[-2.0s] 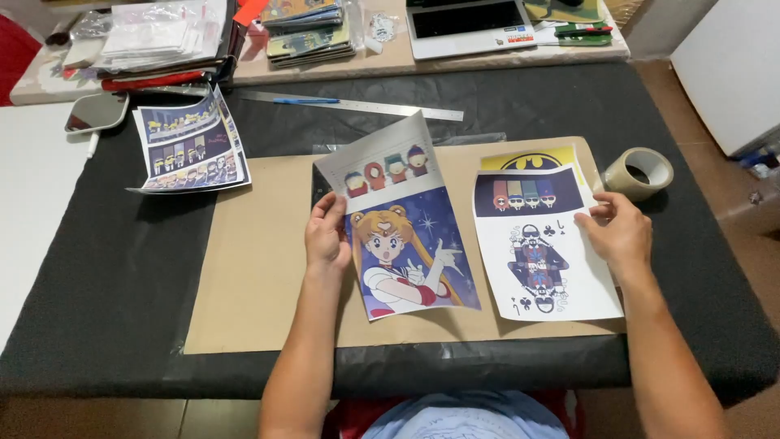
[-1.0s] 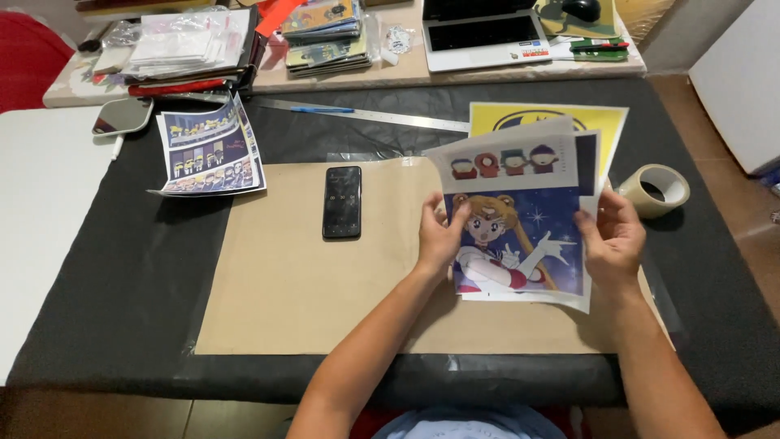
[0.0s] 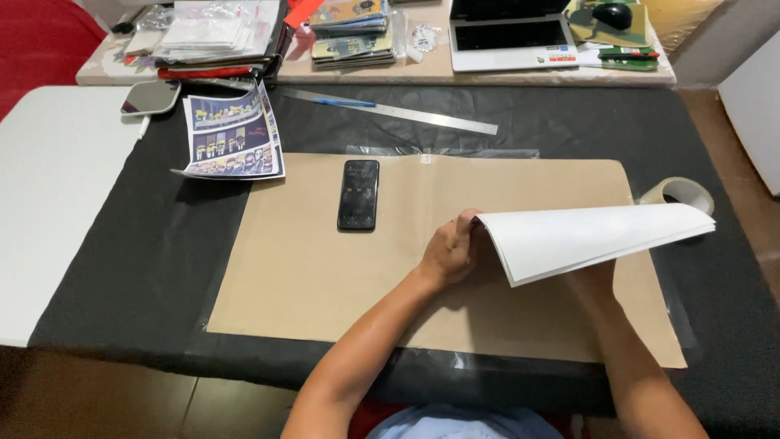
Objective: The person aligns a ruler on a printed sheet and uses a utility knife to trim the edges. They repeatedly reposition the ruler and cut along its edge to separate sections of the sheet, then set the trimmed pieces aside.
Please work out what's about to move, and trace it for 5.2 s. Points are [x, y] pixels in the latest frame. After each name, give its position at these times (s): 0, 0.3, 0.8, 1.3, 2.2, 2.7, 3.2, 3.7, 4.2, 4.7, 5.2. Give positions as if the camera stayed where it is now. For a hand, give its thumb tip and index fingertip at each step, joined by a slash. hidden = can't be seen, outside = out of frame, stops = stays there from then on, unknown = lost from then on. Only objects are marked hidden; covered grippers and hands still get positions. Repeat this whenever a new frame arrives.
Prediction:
Sailor Moon and South Park printed sheet: [585, 241] [579, 251] [499, 266] [497, 265] [501, 265] [501, 262] [496, 262] [486, 246] [481, 239] [336, 242] [319, 233]
black smartphone: [358, 195] [358, 195] [358, 195] [358, 195] [358, 195] [358, 195] [358, 195] [358, 195] [358, 195] [358, 195] [373, 181]
left hand: [478, 229]/[481, 217] [463, 242]/[477, 221] [459, 278]/[444, 258] [439, 279]/[431, 262] [431, 258]/[427, 254] [443, 246]/[437, 245] [447, 205]/[443, 208] [447, 212]/[432, 232] [425, 194]/[417, 191] [280, 213]/[283, 209] [255, 209]/[259, 208]
right hand: [591, 228]/[596, 195] [558, 238]/[585, 209] [539, 291]/[571, 251] [553, 292]/[569, 264] [556, 284]/[560, 270] [551, 273]/[549, 264] [534, 225]/[542, 215] [530, 219]/[543, 210] [524, 193]/[529, 191] [391, 218]/[402, 171] [367, 205]/[386, 160]

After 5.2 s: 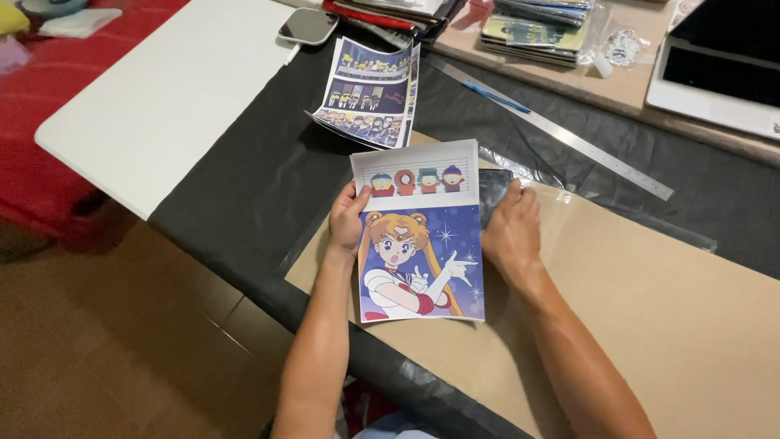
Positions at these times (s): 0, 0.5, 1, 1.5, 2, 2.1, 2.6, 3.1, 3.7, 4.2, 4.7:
Sailor Moon and South Park printed sheet: [419, 232] [441, 242] [464, 277] [462, 272] [462, 273] [463, 275] [470, 277] [537, 322] [545, 326] [586, 349] [600, 358]
black smartphone: [494, 195] [631, 272] [666, 300] [668, 299] [670, 299] [670, 299] [670, 299] [670, 299] [694, 302] [750, 317] [739, 306]
long steel ruler: [546, 126] [546, 126] [546, 126] [544, 127] [579, 87] [603, 91] [471, 163] [628, 188] [739, 210] [768, 240] [655, 236]
left hand: [369, 184]/[372, 183] [395, 188]/[401, 188] [441, 208]/[425, 200] [434, 216]/[418, 194] [439, 210]/[421, 201] [439, 211]/[424, 203] [437, 214]/[432, 211] [498, 254]/[493, 237] [533, 258]/[530, 237] [584, 293]/[580, 246] [595, 312]/[579, 252]
right hand: [476, 218]/[519, 179] [613, 309]/[687, 261] [628, 278]/[692, 226] [568, 148]/[582, 130] [630, 122]/[626, 109] [683, 129]/[673, 109] [614, 328]/[597, 285] [633, 329]/[689, 296] [680, 327]/[779, 308] [726, 352]/outside [669, 347]/[710, 323]

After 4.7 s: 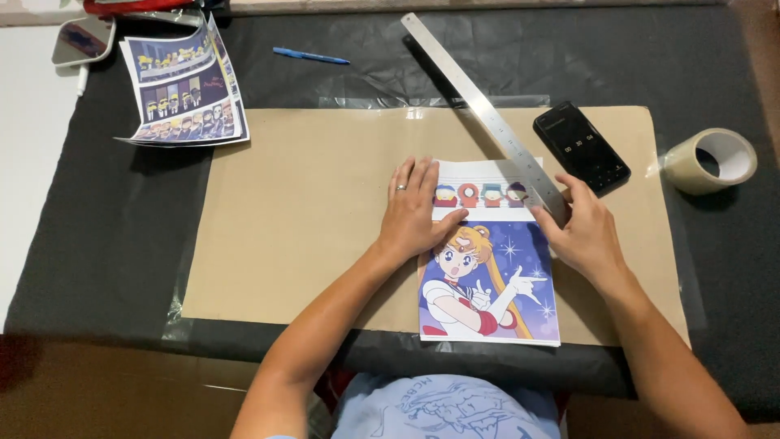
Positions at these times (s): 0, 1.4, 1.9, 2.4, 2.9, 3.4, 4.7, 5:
stack of cartoon strip prints: [185, 91] [185, 91] [185, 91] [177, 88] [114, 187] [103, 221] [107, 215] [107, 215]
black smartphone: [581, 149] [581, 149] [581, 149] [581, 149] [581, 149] [576, 154] [586, 129] [585, 127]
long steel ruler: [490, 122] [471, 230] [478, 230] [484, 228] [475, 226] [468, 228] [448, 230] [446, 229]
left hand: [466, 214]/[436, 166] [404, 237]/[404, 231] [285, 184]/[264, 161] [165, 137]/[173, 143] [70, 251]/[90, 227] [62, 307]/[59, 265] [324, 235]/[334, 214] [333, 235]/[345, 214]
right hand: [533, 214]/[556, 178] [532, 251]/[523, 216] [535, 255]/[525, 219] [541, 255]/[536, 210] [540, 254]/[536, 207] [561, 189]/[620, 144] [568, 179]/[598, 148] [561, 173]/[602, 135]

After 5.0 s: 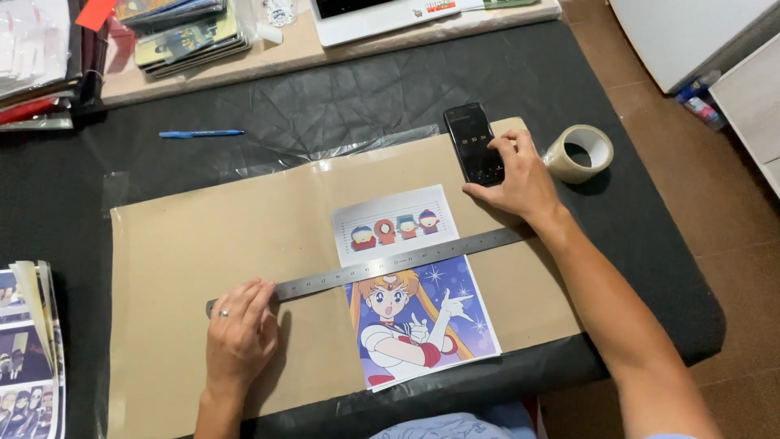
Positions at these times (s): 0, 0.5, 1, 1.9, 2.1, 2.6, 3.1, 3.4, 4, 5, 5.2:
Sailor Moon and South Park printed sheet: [413, 285] [413, 285] [413, 285] [413, 285] [413, 285] [413, 285] [413, 285] [417, 275] [420, 282] [354, 246] [354, 246]
playing card printed sheet: hidden hidden hidden hidden hidden hidden hidden hidden hidden [148, 203] [134, 228]
black smartphone: [474, 145] [477, 91] [493, 93] stops
long steel ruler: [380, 267] [382, 268] [386, 280] [397, 265] [384, 301] [384, 301] [398, 269] [402, 258] [447, 268] [427, 279] [429, 281]
black utility knife: hidden hidden outside [431, 82] [383, 257] [370, 323] [318, 244] [326, 206] [309, 201] outside outside
left hand: [264, 309]/[271, 284] [261, 305]/[266, 286] [257, 312]/[260, 293] [296, 296]/[293, 277] [345, 306]/[335, 271] [375, 359]/[392, 330] [318, 255]/[327, 246] [345, 219]/[334, 211] [343, 228]/[323, 210] outside [9, 178]/outside
right hand: [467, 189]/[490, 148] [470, 120]/[510, 79] [496, 9]/outside [441, 89]/[439, 78] [400, 277]/[371, 265] [392, 325]/[381, 340] [411, 270]/[404, 236] [410, 285]/[402, 257] [434, 290]/[419, 253] [445, 281]/[441, 263] [439, 287]/[432, 271]

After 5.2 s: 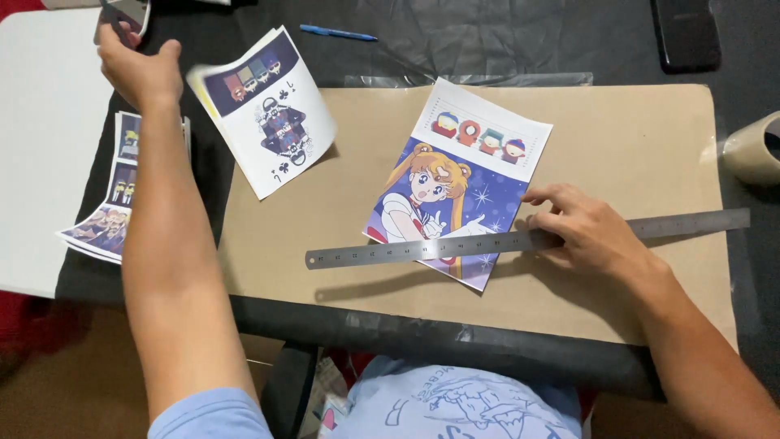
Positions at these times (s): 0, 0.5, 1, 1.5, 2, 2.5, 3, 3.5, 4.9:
Sailor Moon and South Park printed sheet: [458, 183] [458, 179] [518, 234] [526, 234] [519, 236] [500, 258] [526, 244] [533, 221] [536, 220]
long steel ruler: [526, 239] [528, 237] [568, 252] [573, 247] [599, 234] [546, 196] [536, 187] [522, 172] [518, 173]
black utility knife: [112, 19] [402, 103] [410, 189] [466, 129] [445, 136] [382, 199] [438, 153] [429, 173] [449, 182]
left hand: [181, 35]/[143, 29] [422, 137]/[401, 132] [438, 209]/[412, 213] [477, 175]/[454, 152] [453, 175]/[436, 161] [413, 243]/[381, 224] [454, 187]/[438, 176] [454, 204]/[441, 192] [459, 243]/[455, 177]
right hand: [532, 249]/[531, 230] [556, 248]/[562, 229] [588, 269]/[588, 242] [574, 258]/[563, 236] [591, 247]/[582, 224] [555, 198]/[538, 196] [541, 182]/[536, 187] [551, 144]/[536, 151] [494, 276]/[519, 177]

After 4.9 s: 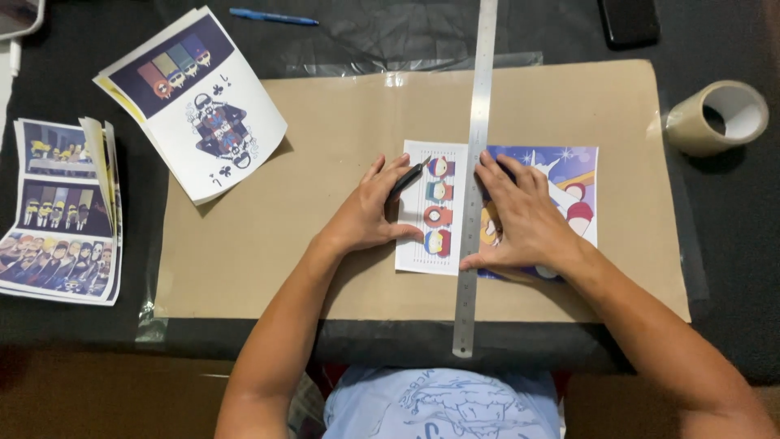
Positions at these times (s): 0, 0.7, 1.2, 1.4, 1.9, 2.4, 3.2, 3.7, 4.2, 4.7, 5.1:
Sailor Moon and South Park printed sheet: [497, 211] [500, 209] [497, 208] [497, 209] [500, 206] [500, 178] stops
long steel ruler: [477, 165] [474, 166] [473, 163] [475, 163] [475, 160] [475, 137] stops
black utility knife: [407, 178] [407, 182] [405, 182] [405, 182] [407, 176] [414, 152] stops
left hand: [423, 241]/[413, 172] [426, 237]/[410, 189] [425, 236]/[406, 195] [425, 235]/[408, 192] [427, 232]/[405, 194] [435, 210]/[421, 144] [435, 209]/[413, 169] [436, 209]/[405, 178] stops
right hand: [460, 271]/[478, 168] [465, 271]/[469, 173] [461, 271]/[469, 171] [462, 272]/[470, 172] [464, 267]/[470, 166] [470, 237]/[466, 140] [471, 237]/[471, 144] stops

